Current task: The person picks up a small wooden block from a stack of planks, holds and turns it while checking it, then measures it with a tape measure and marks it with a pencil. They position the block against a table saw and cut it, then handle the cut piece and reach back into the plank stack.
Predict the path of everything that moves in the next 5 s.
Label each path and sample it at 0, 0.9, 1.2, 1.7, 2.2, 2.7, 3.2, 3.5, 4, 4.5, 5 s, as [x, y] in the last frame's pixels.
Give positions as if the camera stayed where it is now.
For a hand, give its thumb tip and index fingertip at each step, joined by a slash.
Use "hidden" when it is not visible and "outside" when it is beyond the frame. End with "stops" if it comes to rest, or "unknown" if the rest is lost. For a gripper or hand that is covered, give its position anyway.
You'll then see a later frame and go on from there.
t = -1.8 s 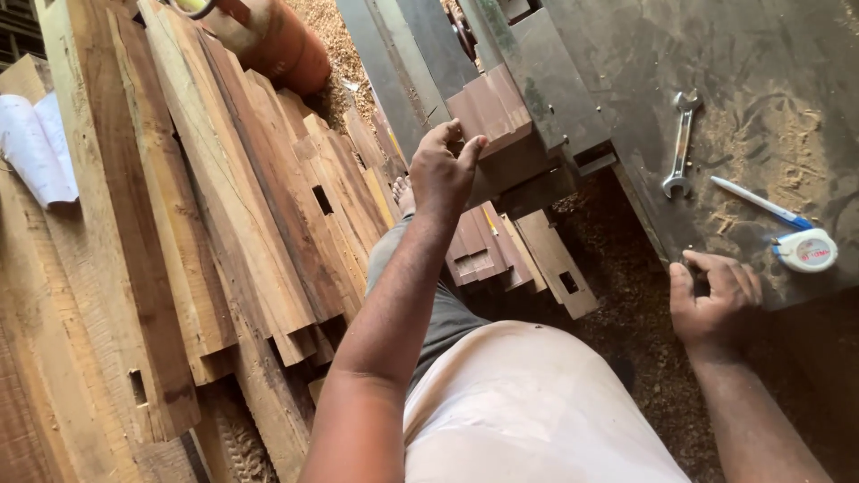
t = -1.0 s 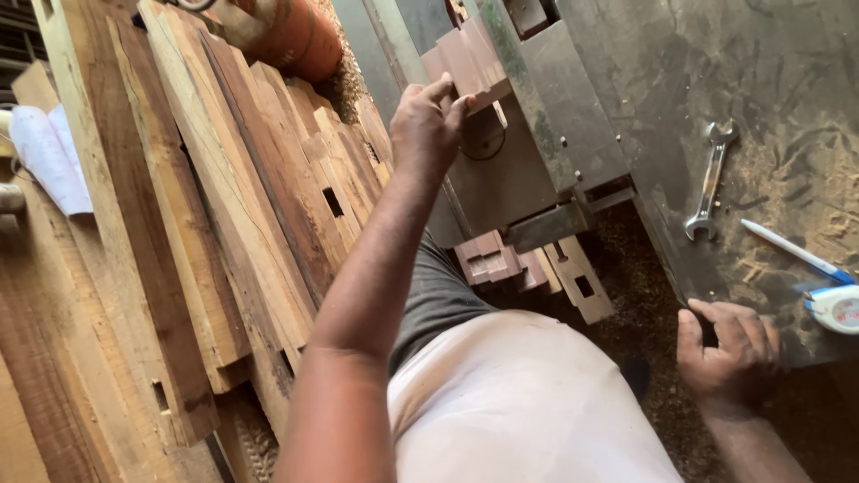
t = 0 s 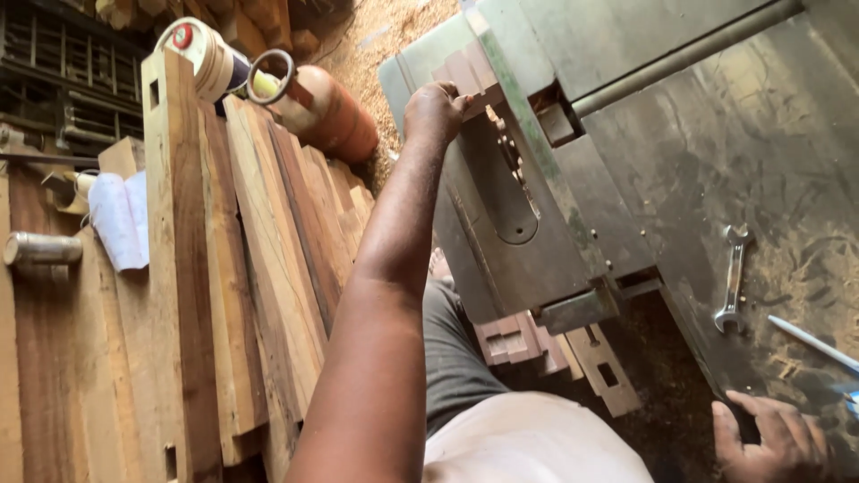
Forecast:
small grooved wooden block: [468, 78] [442, 81] [404, 171] outside outside outside outside outside outside outside outside
blue and white tape measure: [854, 401] [854, 401] [854, 401] [854, 401] [854, 401] [854, 401] outside outside outside outside outside
left hand: [472, 98]/[458, 93] [425, 71]/[418, 77] [369, 186]/[388, 168] [583, 438]/[623, 461] [699, 456]/[712, 453] outside outside/[787, 461] outside/[807, 482] [812, 466]/[773, 419] outside outside
right hand: [721, 409]/[737, 405] [726, 423]/[751, 417] [738, 420]/[755, 422] outside/[684, 480] outside outside outside outside outside outside outside

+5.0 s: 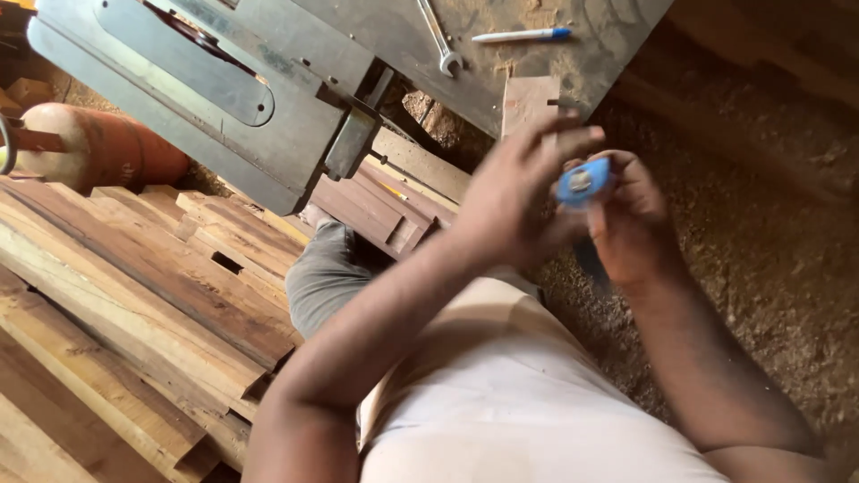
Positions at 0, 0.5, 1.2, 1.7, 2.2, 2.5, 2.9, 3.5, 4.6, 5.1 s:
small grooved wooden block: [530, 105] [530, 105] [530, 105] [530, 105] [530, 105] [530, 105] [530, 105] [530, 105] [470, 94] [463, 98]
blue and white tape measure: [584, 182] [538, 159] [495, 89] [494, 90] [495, 90] [495, 89] [495, 89] [531, 203] [554, 28] [554, 28]
left hand: [578, 198]/[581, 137] [530, 168]/[548, 119] [500, 83]/[497, 84] [501, 84]/[498, 84] [506, 85]/[500, 86] [506, 83]/[500, 86] [508, 84]/[502, 87] [556, 220]/[533, 139] [315, 247]/[295, 256] [270, 142]/[279, 139]
right hand: [606, 186]/[589, 158] [582, 140]/[596, 139] [619, 81]/[611, 80] [623, 93]/[616, 90] [621, 94]/[616, 91] [620, 94]/[615, 91] [618, 95]/[615, 91] [561, 193]/[541, 178] [494, 117]/[478, 53] unknown

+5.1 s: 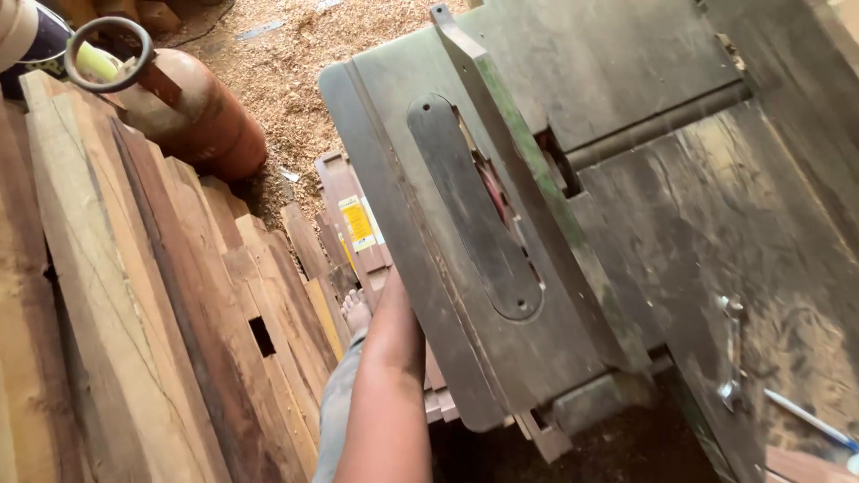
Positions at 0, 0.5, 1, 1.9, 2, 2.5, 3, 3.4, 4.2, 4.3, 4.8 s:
small grooved wooden block: outside outside outside outside outside outside outside outside [435, 216] [429, 205] [395, 131]
left hand: [421, 223]/[425, 222] [422, 275]/[426, 275] outside/[485, 480] outside outside outside outside outside outside outside outside

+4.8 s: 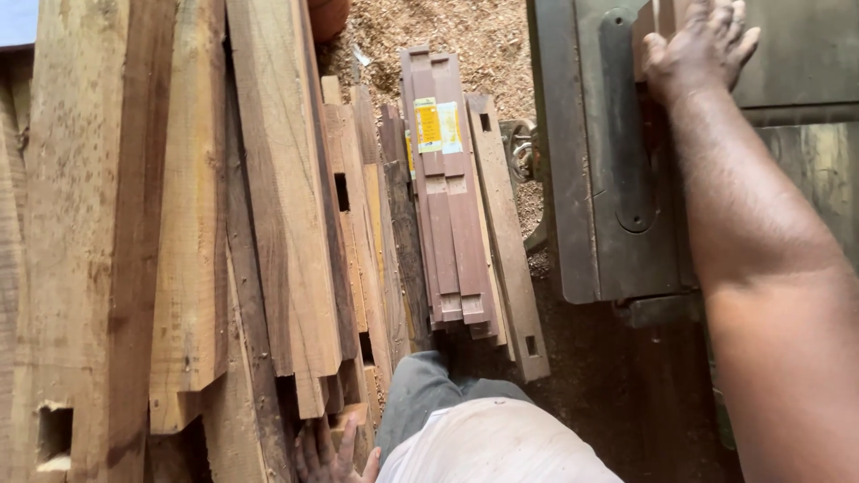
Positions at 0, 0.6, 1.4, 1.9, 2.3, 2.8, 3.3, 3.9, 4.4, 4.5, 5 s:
small grooved wooden block: [660, 27] [816, 232] outside outside outside outside outside outside outside outside outside
blue and white tape measure: [839, 463] [839, 463] [839, 463] [839, 463] [839, 463] outside outside outside outside outside outside
left hand: [376, 452]/[350, 415] [387, 463]/[354, 420] outside outside outside outside outside outside outside outside outside
right hand: [652, 38]/outside outside/[782, 208] outside outside outside outside outside outside outside outside outside

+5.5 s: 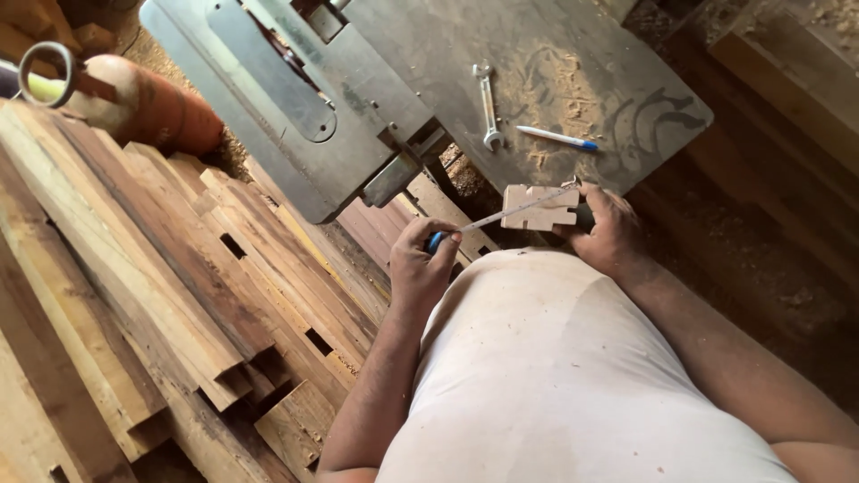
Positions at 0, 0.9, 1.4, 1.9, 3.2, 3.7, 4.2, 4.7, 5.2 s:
small grooved wooden block: [540, 208] [554, 211] [536, 201] [545, 185] stops
blue and white tape measure: [438, 241] [473, 195] [473, 233] [484, 218] [517, 177] [514, 178] [513, 176] stops
left hand: [456, 236]/[456, 235] [505, 189]/[504, 186] [500, 224]/[501, 222] [521, 215]/[521, 210] [553, 171]/[550, 175] stops
right hand: [553, 229]/[570, 189] [584, 234]/[612, 175] [585, 182]/[566, 191] [620, 186]/[626, 165] [662, 158]/[664, 155] stops

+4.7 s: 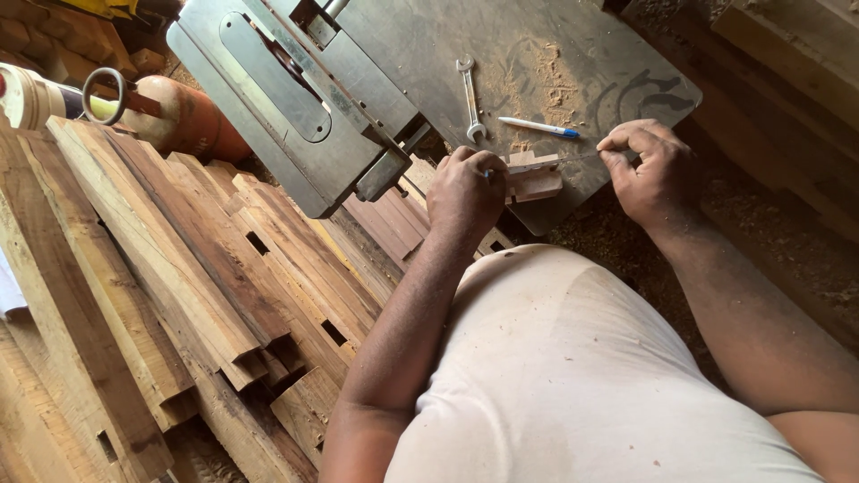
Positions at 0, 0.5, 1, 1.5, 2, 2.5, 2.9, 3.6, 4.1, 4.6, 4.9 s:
small grooved wooden block: [533, 177] [533, 177] [533, 177] [537, 179] outside hidden hidden hidden hidden hidden hidden
blue and white tape measure: [487, 174] [487, 173] [460, 243] [468, 255] [475, 266] [483, 277] [510, 258] [616, 121] [616, 121] hidden hidden
left hand: [501, 173]/[502, 173] [499, 171]/[501, 172] [458, 247]/[435, 224] [403, 323]/[398, 317] [413, 294]/[412, 295] [465, 267]/[490, 259] [464, 285]/[489, 256] [416, 372]/[412, 373] [404, 381]/[400, 377] [370, 370]/[381, 365] [386, 320]/[390, 322]
right hand: [606, 149]/[607, 146] [606, 150]/[606, 145] [570, 187]/[585, 141] [521, 216]/[508, 160] outside [546, 297]/[551, 259] [477, 286]/[483, 261] [600, 143]/[613, 121] [370, 147]/[359, 124] [418, 163]/[412, 155] [342, 275]/[347, 269]

